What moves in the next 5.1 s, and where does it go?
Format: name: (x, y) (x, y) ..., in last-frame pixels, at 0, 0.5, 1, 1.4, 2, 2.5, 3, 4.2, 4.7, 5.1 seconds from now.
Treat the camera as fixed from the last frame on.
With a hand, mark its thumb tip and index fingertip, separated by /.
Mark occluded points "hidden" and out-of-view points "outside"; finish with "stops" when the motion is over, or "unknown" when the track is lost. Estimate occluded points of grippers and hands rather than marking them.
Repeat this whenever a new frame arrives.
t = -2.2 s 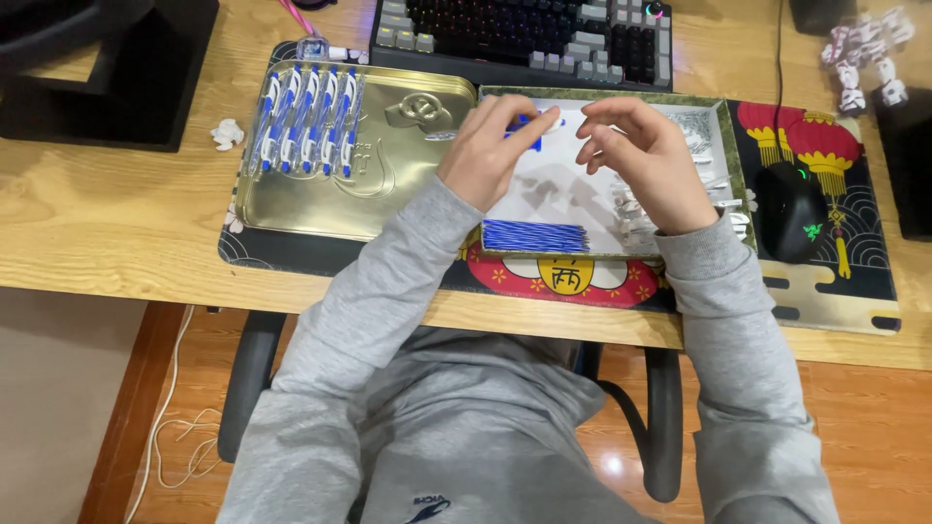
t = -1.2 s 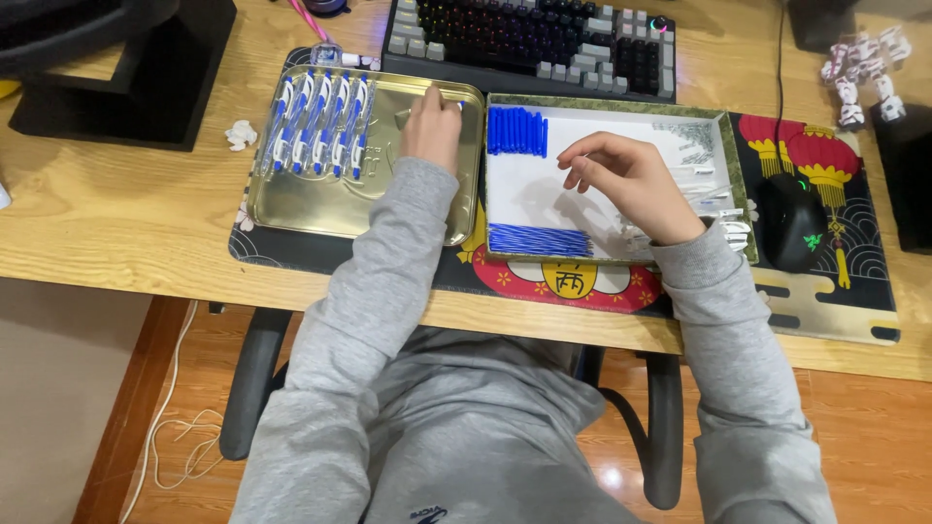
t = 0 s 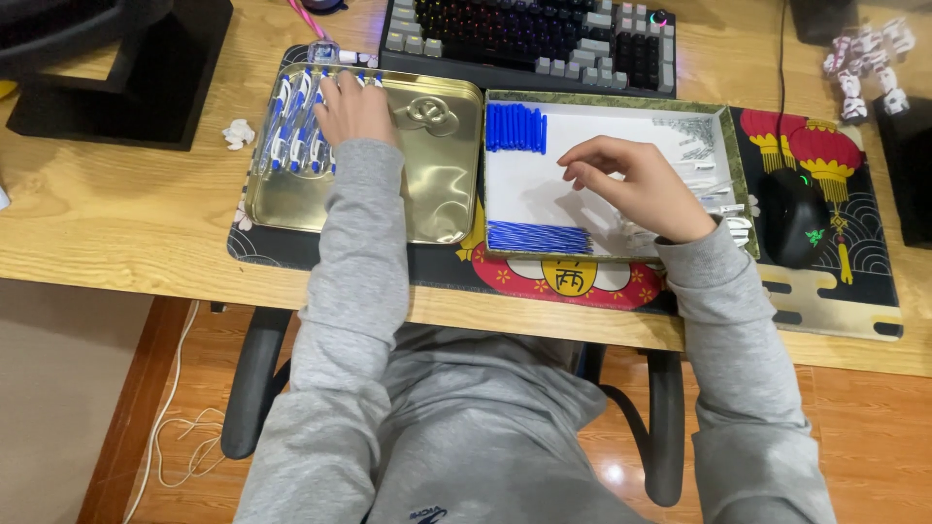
clear pen barrel with white clip: hidden (663, 169) (662, 139) (650, 132) (583, 132) (551, 147) (466, 142) (529, 171) (526, 166) (513, 152)
small metal spring: hidden hidden hidden hidden hidden hidden (665, 156) (571, 169) (569, 163) hidden
left hand: (376, 128)/(382, 119) (377, 129)/(383, 113) (433, 44)/(438, 31) (480, 73)/(500, 60) (533, 111)/(541, 104) (504, 84)/(519, 110) (461, 60)/(494, 56) (557, 173)/(562, 166) (560, 172)/(571, 159) (555, 152)/(559, 139)
right hand: (575, 167)/(561, 168) (633, 169)/(635, 166) (642, 136)/(642, 127) (702, 83)/(715, 60) (616, 143)/(627, 129) (663, 140)/(661, 156) (671, 154)/(672, 169) (578, 173)/(583, 165) (576, 168)/(571, 160) (549, 215)/(553, 203)

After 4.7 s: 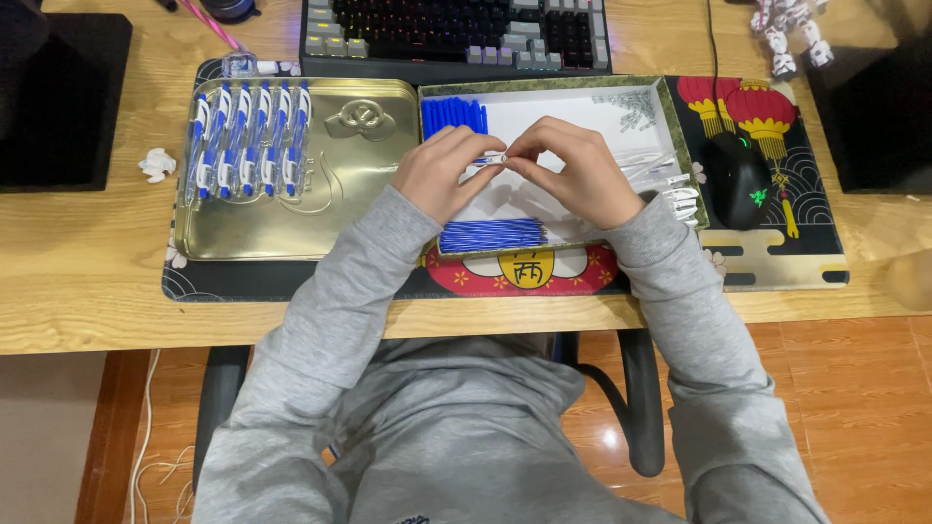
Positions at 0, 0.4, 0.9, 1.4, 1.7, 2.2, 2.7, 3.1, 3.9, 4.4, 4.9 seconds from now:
clear pen barrel with white clip: (463, 164) (445, 153) stops
thin blue ink refill: hidden hidden hidden (492, 224) (490, 221) (492, 221) (492, 223) (498, 190) (565, 105) (530, 132) hidden
left hand: (499, 165)/(507, 152) (489, 147)/(490, 133) (489, 150)/(490, 138) (490, 152)/(490, 140) (490, 154)/(491, 142) (490, 155)/(491, 144) (490, 154)/(491, 144) (481, 143)/(481, 131) (479, 143)/(476, 137) (489, 151)/(488, 138) (487, 147)/(488, 136)
right hand: (512, 161)/(505, 153) (493, 212)/(496, 198) (502, 223)/(504, 218) (506, 224)/(509, 221) (500, 222)/(504, 217) (508, 223)/(510, 219) (508, 225)/(510, 221) (505, 190)/(492, 183) (556, 113)/(553, 107) (521, 138)/(514, 127) (500, 167)/(494, 131)

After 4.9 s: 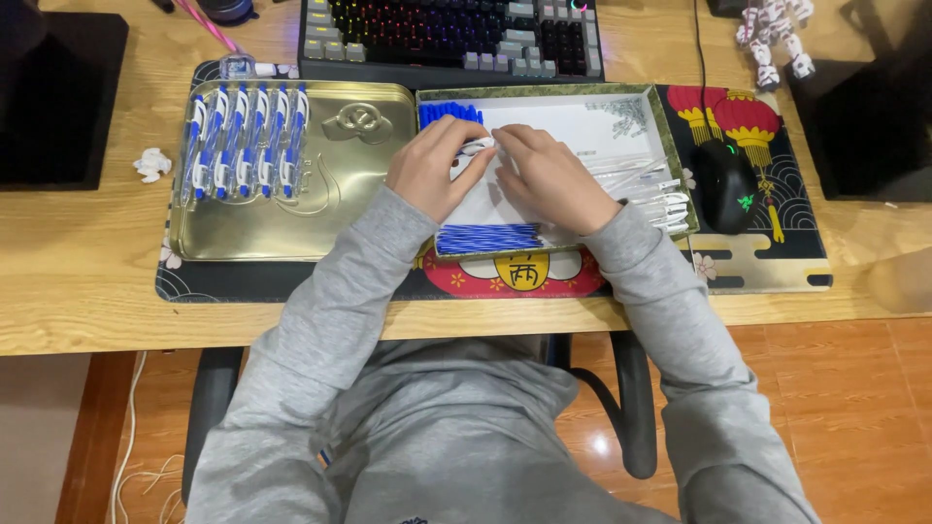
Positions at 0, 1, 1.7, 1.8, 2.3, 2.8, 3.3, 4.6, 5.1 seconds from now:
blue plastic pen plunger: hidden (488, 157) (502, 169) (504, 163) (515, 132) (507, 127) (502, 133) hidden (484, 135)
left hand: (487, 149)/(488, 138) (484, 149)/(484, 138) (483, 153)/(483, 139) (482, 152)/(484, 140) (484, 150)/(478, 141) (480, 148)/(475, 139) (480, 145)/(474, 138) (485, 140)/(459, 148) (489, 144)/(477, 122)
right hand: (499, 168)/(492, 133) (505, 175)/(495, 164) (518, 174)/(507, 163) (517, 172)/(505, 158) (517, 130)/(519, 114) (520, 120)/(524, 111) (509, 130)/(517, 123) (512, 136)/(494, 130) (508, 143)/(491, 137)

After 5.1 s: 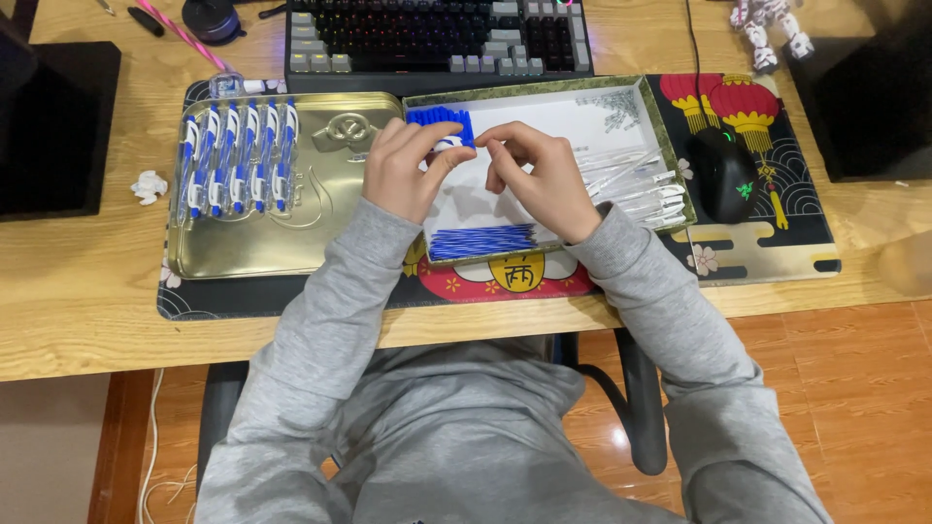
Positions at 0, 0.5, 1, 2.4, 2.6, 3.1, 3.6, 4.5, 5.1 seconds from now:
clear pen barrel with white clip: (419, 147) (419, 146) (377, 127) (302, 163) stops
blue plastic pen plunger: (467, 141) (469, 137) (422, 109) hidden hidden hidden (299, 205) stops
clear pen barrel with white clip: hidden hidden hidden hidden hidden hidden (573, 152) (550, 126) (402, 54)
left hand: (474, 149)/(460, 128) (465, 138)/(458, 119) (430, 114)/(416, 99) (304, 174)/(302, 168) (299, 168)/(299, 171) (371, 133)/(371, 134) (557, 161)/(546, 170) (518, 119)/(513, 113) (373, 63)/(361, 49)
right hand: (493, 147)/(475, 143) (486, 150)/(470, 149) (482, 160)/(469, 159) (477, 166)/(464, 164) (495, 148)/(483, 143) (586, 143)/(581, 135) (588, 148)/(589, 144) (593, 140)/(596, 138) (578, 129)/(579, 122)

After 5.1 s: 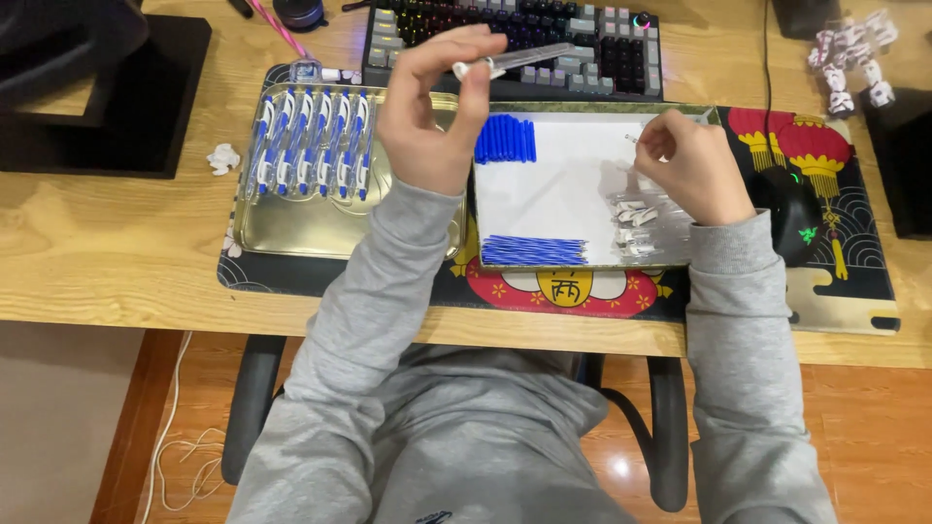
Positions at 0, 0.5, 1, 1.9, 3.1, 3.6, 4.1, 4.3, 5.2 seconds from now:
clear pen barrel with white clip: (513, 60) (507, 164) (514, 168) (520, 161) (501, 144) (505, 134) (501, 127) (505, 156) (514, 165)
small metal spring: (633, 140) (592, 152) (579, 161) hidden hidden hidden hidden hidden hidden
thin blue ink refill: hidden hidden hidden hidden (577, 154) (576, 157) (601, 122) (641, 120) (619, 143)
left hand: (483, 66)/(474, 50) (567, 148)/(565, 136) (568, 167)/(568, 156) (573, 159)/(570, 145) (537, 141)/(535, 124) (536, 125)/(531, 111) (534, 115)/(534, 96) (549, 148)/(556, 135) (560, 162)/(564, 155)
right hand: (644, 150)/(646, 144) (602, 154)/(595, 147) (587, 162)/(578, 152) (589, 158)/(584, 153) (598, 154)/(580, 141) (587, 157)/(571, 149) (598, 149)/(595, 138) (608, 137)/(617, 123) (590, 153)/(583, 148)

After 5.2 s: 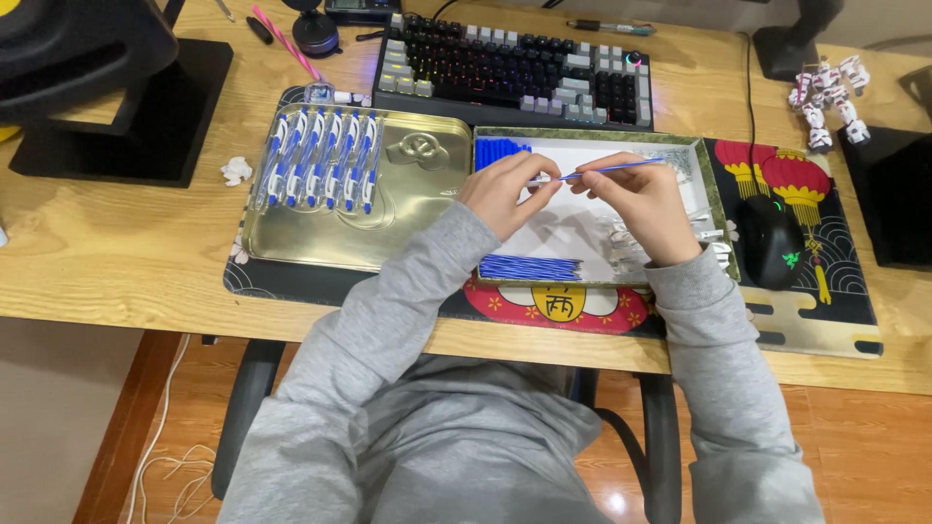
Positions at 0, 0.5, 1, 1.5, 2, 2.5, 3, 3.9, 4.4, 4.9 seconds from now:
thin blue ink refill: (610, 169) (562, 166) hidden hidden hidden hidden hidden hidden hidden hidden
blue plastic pen plunger: hidden hidden hidden hidden (550, 204) (565, 192) (591, 164) (577, 163) (578, 166) (569, 175)
left hand: (555, 185)/(560, 178) (558, 173)/(557, 164) (555, 173)/(553, 163) (554, 170)/(553, 161) (556, 173)/(551, 163) (552, 179)/(556, 167) (553, 180)/(558, 175) (556, 170)/(559, 160) (558, 174)/(563, 166) (564, 179)/(571, 169)
right hand: (584, 178)/(577, 172) (553, 201)/(544, 173) (541, 217)/(536, 193) (546, 216)/(538, 196) (557, 212)/(547, 196) (563, 197)/(563, 189) (591, 164)/(593, 137) (594, 158)/(592, 147) (591, 163)/(598, 153) (572, 180)/(579, 170)

